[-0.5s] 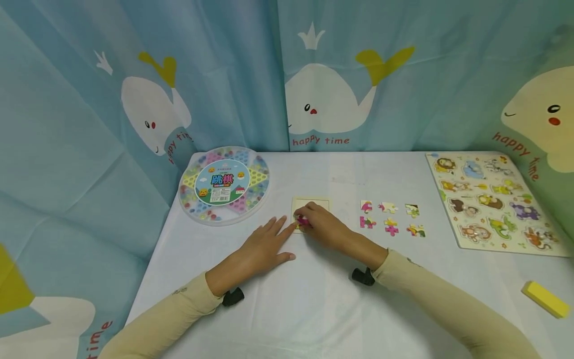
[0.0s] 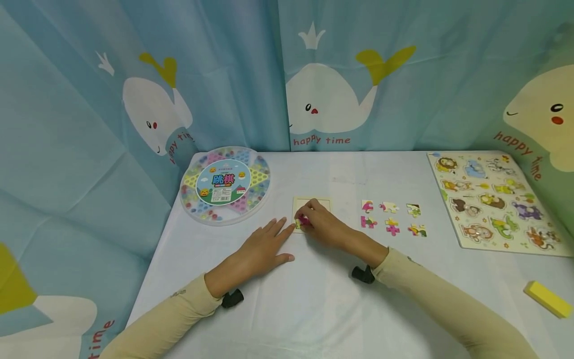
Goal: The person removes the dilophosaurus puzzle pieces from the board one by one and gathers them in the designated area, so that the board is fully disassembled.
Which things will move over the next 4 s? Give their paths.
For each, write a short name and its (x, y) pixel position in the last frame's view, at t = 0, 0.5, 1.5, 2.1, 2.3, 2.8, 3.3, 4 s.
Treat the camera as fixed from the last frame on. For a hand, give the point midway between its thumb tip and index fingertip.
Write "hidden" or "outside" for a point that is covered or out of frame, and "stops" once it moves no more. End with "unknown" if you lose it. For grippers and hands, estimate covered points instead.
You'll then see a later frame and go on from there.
pink and green puzzle piece: (301, 223) (300, 223) (375, 233) (368, 240) (368, 240) hidden hidden hidden
right hand: (310, 224) (313, 218) (387, 229) (378, 235) (377, 234) (344, 221) (324, 226) (326, 226)

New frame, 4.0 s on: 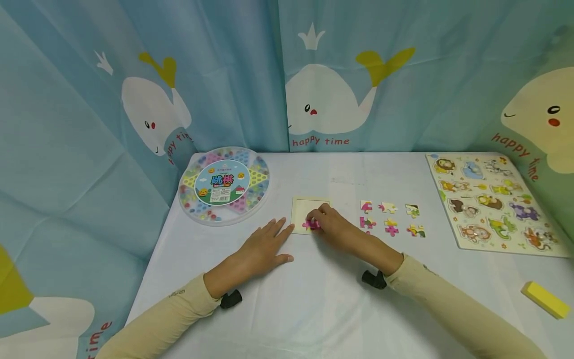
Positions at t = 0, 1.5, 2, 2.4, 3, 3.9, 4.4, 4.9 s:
pink puzzle piece: (312, 225) (325, 216) (382, 208) (396, 233) (393, 246) hidden hidden hidden
right hand: (325, 227) (342, 215) (399, 209) (416, 233) (406, 246) (351, 223) (333, 226) (333, 227)

